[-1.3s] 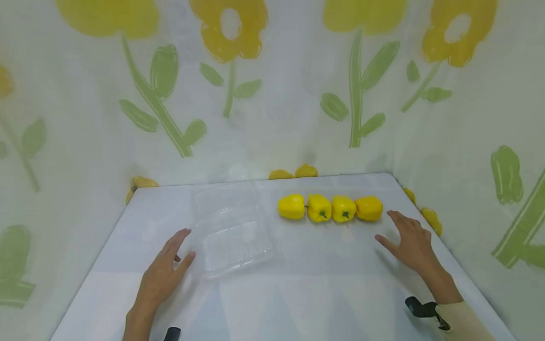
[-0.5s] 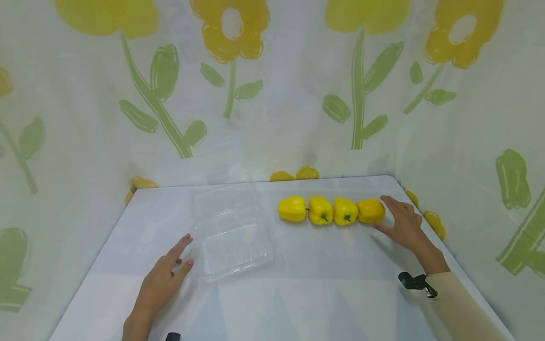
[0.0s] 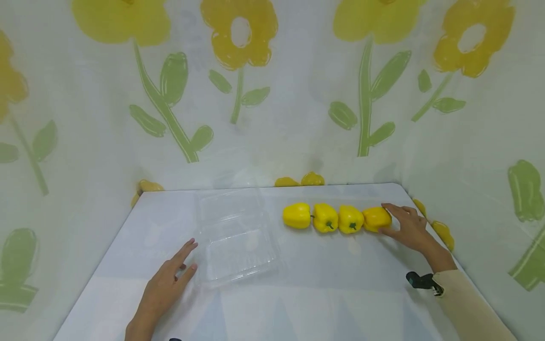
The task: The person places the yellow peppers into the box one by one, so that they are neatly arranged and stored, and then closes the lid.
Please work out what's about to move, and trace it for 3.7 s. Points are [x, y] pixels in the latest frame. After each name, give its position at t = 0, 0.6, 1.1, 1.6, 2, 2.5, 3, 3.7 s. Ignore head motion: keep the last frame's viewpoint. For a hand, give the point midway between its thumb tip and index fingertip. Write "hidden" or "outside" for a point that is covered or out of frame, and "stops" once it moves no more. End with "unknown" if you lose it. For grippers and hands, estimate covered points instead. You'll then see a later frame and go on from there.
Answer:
yellow bell pepper: [376, 219] [377, 221] [384, 223] [381, 222] [370, 222] [349, 222] [330, 222] [305, 223]
right hand: [380, 218] [380, 220] [388, 223] [385, 223] [374, 222] [353, 223] [334, 223] [306, 224]

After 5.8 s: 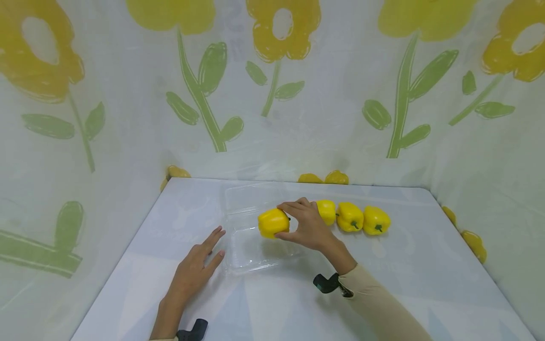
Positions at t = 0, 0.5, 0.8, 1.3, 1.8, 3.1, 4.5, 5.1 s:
yellow bell pepper: [273, 223] [262, 225] [256, 227] [248, 229] [244, 231] stops
right hand: [274, 223] [262, 225] [256, 227] [247, 228] [243, 231] [259, 225] [321, 214] [349, 210]

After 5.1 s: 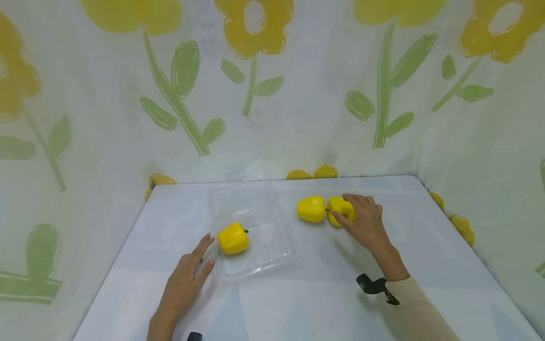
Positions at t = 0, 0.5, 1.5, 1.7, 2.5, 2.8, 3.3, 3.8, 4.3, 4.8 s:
yellow bell pepper: [365, 214] [365, 214] [366, 212] [367, 212] [373, 210] [368, 208] [361, 203] [338, 206] [324, 208] [311, 209]
right hand: [337, 206] [358, 206] [367, 209] [369, 210] [375, 209] [371, 207] [364, 204] [342, 208] [328, 210] [316, 210]

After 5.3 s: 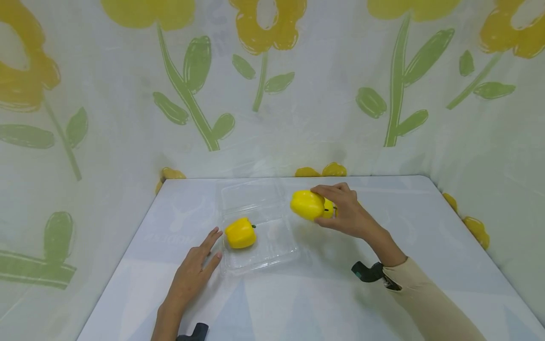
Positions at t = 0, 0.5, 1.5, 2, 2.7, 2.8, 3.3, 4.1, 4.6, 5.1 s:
yellow bell pepper: [307, 205] [295, 207] [277, 213] [274, 219] stops
right hand: [311, 207] [299, 210] [280, 215] [277, 220] [275, 223] [275, 223] [275, 221] [292, 209] [318, 206] [341, 201]

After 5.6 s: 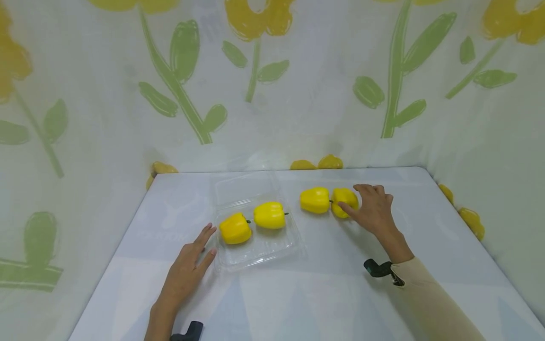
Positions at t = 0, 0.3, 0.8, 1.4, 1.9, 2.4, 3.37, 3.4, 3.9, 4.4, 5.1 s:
yellow bell pepper: [344, 202] [344, 202] [344, 201] [349, 200] [353, 200] [356, 201] [337, 202] [335, 202] [314, 206] [295, 212] [271, 220]
right hand: [347, 196] [348, 198] [347, 197] [351, 197] [356, 198] [358, 199] [338, 203] [337, 203] [317, 207] [299, 214] [276, 222]

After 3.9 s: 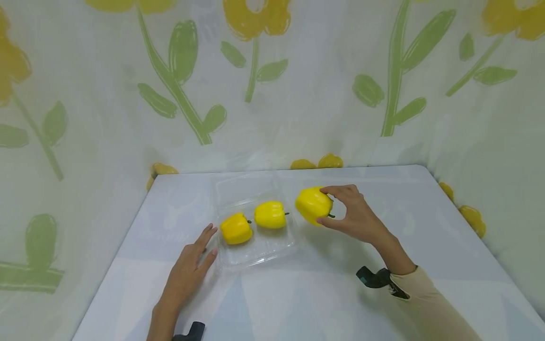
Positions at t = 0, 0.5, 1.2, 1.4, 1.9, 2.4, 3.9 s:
yellow bell pepper: [314, 206] [296, 212] [272, 220] [266, 221] [252, 233] [246, 240] [242, 245]
right hand: [318, 207] [299, 214] [276, 222] [268, 224] [256, 235] [249, 241] [245, 245]

